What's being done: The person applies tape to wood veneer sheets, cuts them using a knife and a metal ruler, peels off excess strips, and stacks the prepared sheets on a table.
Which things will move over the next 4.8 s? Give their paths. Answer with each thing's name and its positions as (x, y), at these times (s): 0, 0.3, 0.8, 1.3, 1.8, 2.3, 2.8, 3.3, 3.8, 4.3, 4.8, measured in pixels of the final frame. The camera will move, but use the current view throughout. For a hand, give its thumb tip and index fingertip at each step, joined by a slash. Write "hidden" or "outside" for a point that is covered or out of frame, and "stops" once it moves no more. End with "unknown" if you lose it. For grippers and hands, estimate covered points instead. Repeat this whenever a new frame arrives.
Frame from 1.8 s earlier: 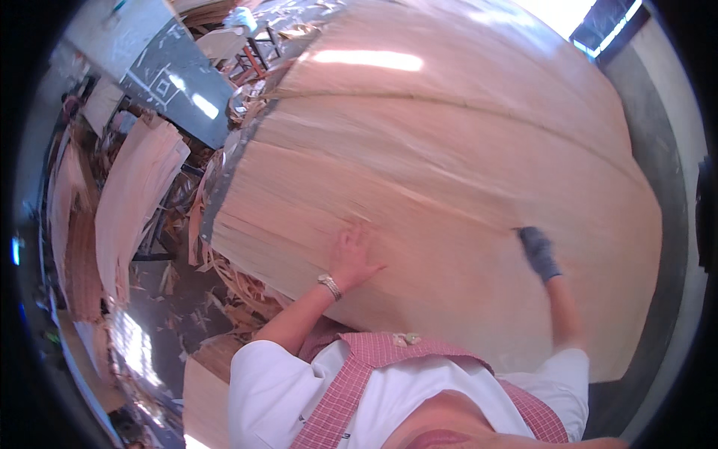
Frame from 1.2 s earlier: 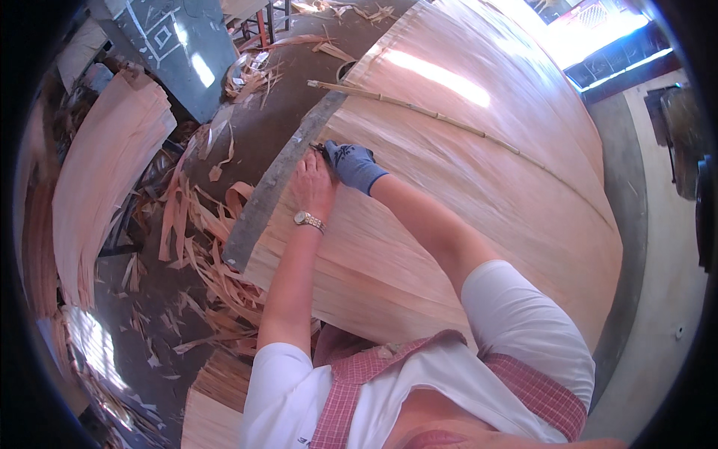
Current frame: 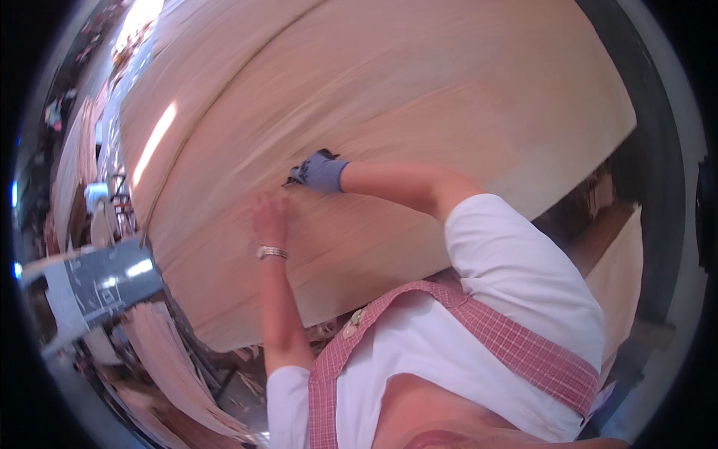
small knife with a black handle: (289, 182) (390, 130) (486, 118) (495, 68) (483, 182) (409, 262) (250, 392) (101, 403) hidden hidden hidden
thin veneer offcut strip: hidden hidden (382, 118) (394, 84) (358, 132) (480, 269) hidden hidden hidden hidden hidden
white tape strip: hidden hidden hidden hidden hidden hidden hidden hidden hidden (108, 409) (156, 412)
left hand: (286, 204)/(264, 195) (303, 206)/(278, 194) (297, 208)/(273, 195) (297, 209)/(259, 187) (297, 200)/(260, 173) (275, 156)/(255, 154) (103, 153)/(120, 139) unknown
right hand: (309, 180)/(302, 175) (404, 130)/(404, 127) (497, 127)/(493, 119) (490, 87)/(487, 84) (499, 188)/(498, 175) (469, 296)/(477, 289) (244, 413)/(250, 404) (104, 390)/(90, 378) unknown

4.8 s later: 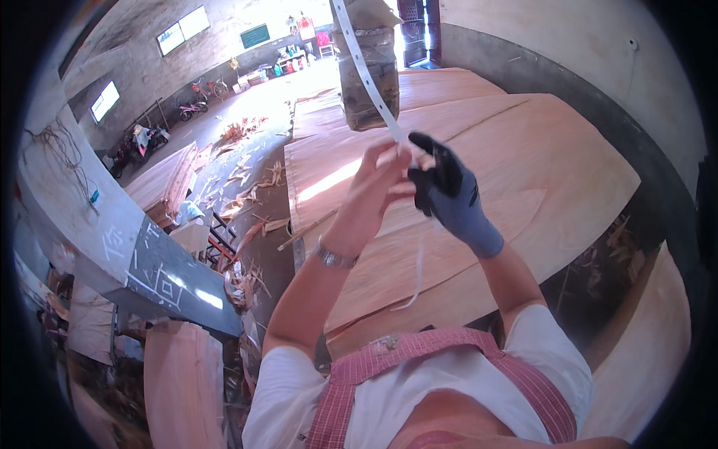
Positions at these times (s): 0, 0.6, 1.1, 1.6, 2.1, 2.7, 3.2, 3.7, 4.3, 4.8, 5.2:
small knife with a black handle: hidden hidden (355, 274) (316, 291) (297, 299) (287, 266) (281, 243) (286, 287) (340, 298) (331, 323) (358, 340)
white tape strip: (423, 236) (408, 262) (298, 276) (267, 270) hidden hidden hidden (276, 274) (326, 286) (320, 315) (346, 330)
left hand: (392, 145)/(406, 150) (382, 265)/(379, 268) (261, 263)/(260, 264) (250, 231)/(248, 233) (309, 227)/(310, 222) (301, 221)/(303, 219) (218, 172)/(218, 172) (276, 261)/(273, 259) (319, 271)/(325, 265) (315, 287)/(323, 279) (328, 328)/(335, 315)
right hand: (414, 177)/(414, 151) (431, 254)/(431, 253) (346, 288)/(348, 289) (289, 314)/(290, 313) (287, 301)/(296, 305) (308, 253)/(315, 246) (291, 243)/(295, 246) (275, 288)/(277, 288) (328, 300)/(327, 304) (320, 327)/(321, 328) (346, 342)/(345, 344)

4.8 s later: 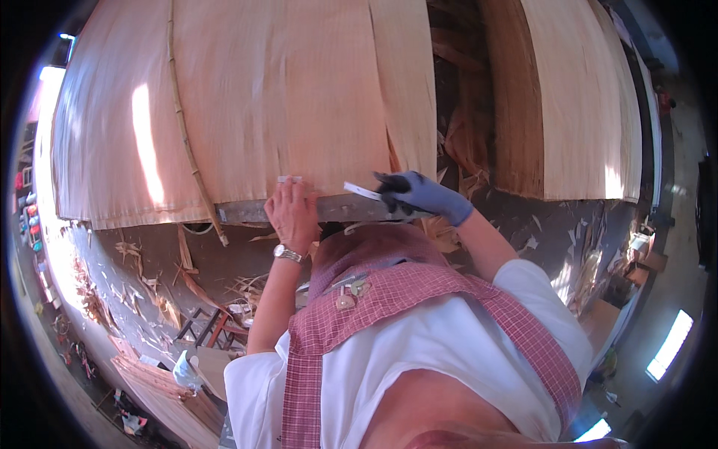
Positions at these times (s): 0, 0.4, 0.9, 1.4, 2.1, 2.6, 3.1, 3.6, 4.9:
small knife with a black handle: (381, 178) (409, 150) (419, 143) (415, 149) (411, 144) (414, 144) (413, 146) (415, 135) (401, 154)
white tape strip: (363, 192) (391, 161) (398, 150) (393, 155) (389, 151) (391, 152) (390, 153) (392, 140) (389, 171)
left hand: (310, 195)/(298, 180) (383, 186)/(369, 170) (393, 177)/(369, 163) (376, 178)/(367, 163) (397, 175)/(380, 164) (386, 172)/(376, 160) (392, 176)/(379, 163) (401, 175)/(390, 172) (392, 183)/(377, 168)
right hand: (386, 195)/(383, 194) (411, 165)/(408, 169) (417, 157)/(411, 159) (412, 162)/(406, 165) (408, 160)/(402, 161) (410, 159)/(404, 162) (409, 160)/(403, 162) (409, 150)/(404, 153) (401, 170)/(402, 174)

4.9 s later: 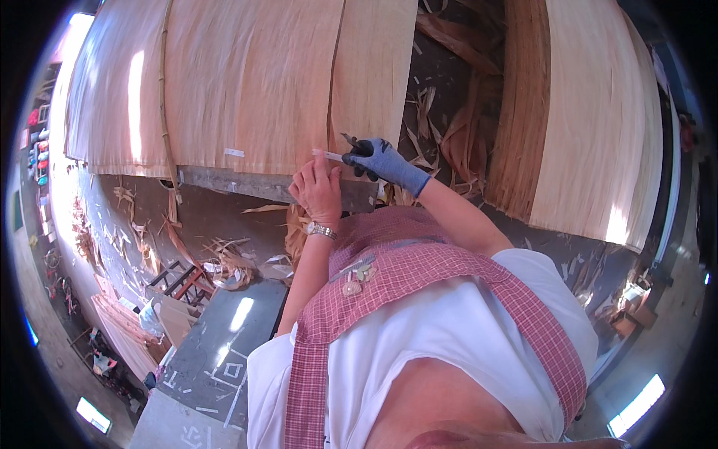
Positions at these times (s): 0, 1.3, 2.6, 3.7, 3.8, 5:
small knife with a black handle: (351, 141) (357, 45) outside outside outside outside
white tape strip: (334, 157) (338, 55) outside outside outside outside
left hand: (337, 170)/(320, 152) (342, 96)/(327, 64) outside outside outside outside
right hand: (346, 158)/(351, 162) (348, 57)/(350, 64) outside outside outside outside

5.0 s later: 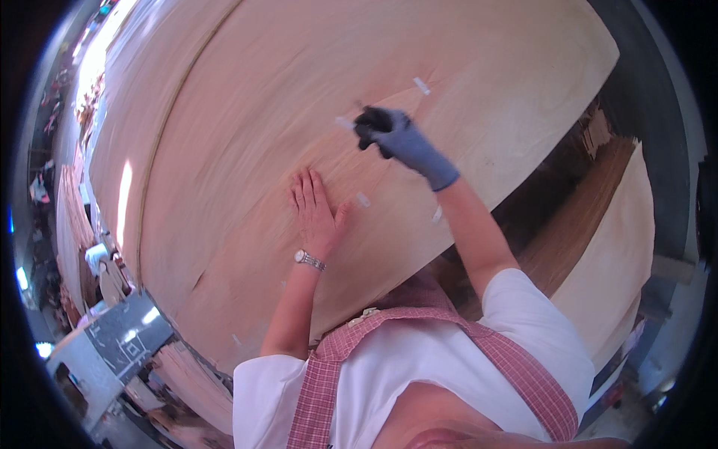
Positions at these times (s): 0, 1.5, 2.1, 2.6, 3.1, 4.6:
small knife with a black handle: (363, 109) (256, 220) (218, 271) (225, 260) (191, 299) (247, 346)
white tape strip: (348, 125) (251, 237) (211, 277) (251, 292) (192, 296) (237, 348)
left hand: (343, 198)/(318, 168) (252, 248)/(234, 233) (217, 268)/(199, 256) (219, 289)/(209, 277) (195, 312)/(176, 305) (231, 352)/(228, 346)
right hand: (360, 128)/(359, 123) (256, 234)/(265, 232) (219, 282)/(223, 280) (226, 268)/(230, 263) (194, 309)/(198, 304) (241, 349)/(243, 348)

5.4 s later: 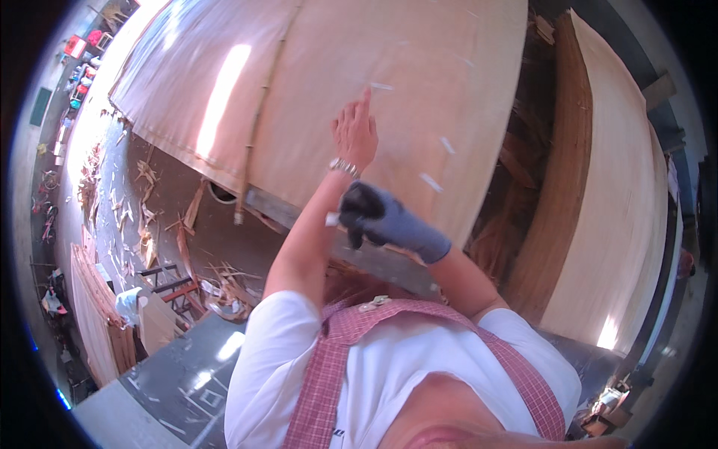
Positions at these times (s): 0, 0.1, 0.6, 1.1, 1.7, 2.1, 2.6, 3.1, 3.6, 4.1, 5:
small knife with a black handle: (350, 202) (286, 195) (268, 191) (303, 188) (353, 186) (391, 220) (438, 213) (451, 226) (555, 306) (613, 356) (628, 354)
large wood veneer sheet: (314, 79) (314, 79) (314, 79) (348, 64) (370, 59) (414, 60) (423, 75) (420, 79) (482, 125) (581, 203) (614, 233)
white tape strip: (333, 220) (272, 213) (180, 185) (170, 182) (322, 178) (337, 182) (326, 204) (260, 257) (346, 359) (427, 325) (531, 355)
long bamboo stick: (267, 88) (267, 88) (296, 67) (340, 73) hidden hidden hidden hidden hidden hidden hidden
left hand: (374, 125)/(371, 95) (323, 105)/(310, 79) (176, 121)/(163, 118) (217, 88)/(218, 83) (419, 142)/(416, 136) (451, 179)/(445, 169) (484, 171)/(479, 170) (412, 196)/(418, 194) (462, 305)/(458, 302) (464, 261)/(468, 257) (572, 289)/(571, 276)
right hand: (348, 211)/(352, 204) (279, 209)/(295, 198) (265, 188)/(278, 185) (325, 251)/(335, 252) (352, 200)/(367, 188) (380, 226)/(398, 214) (413, 209)/(431, 201) (443, 218)/(440, 213) (547, 302)/(538, 304) (613, 352)/(608, 348) (630, 350)/(628, 349)

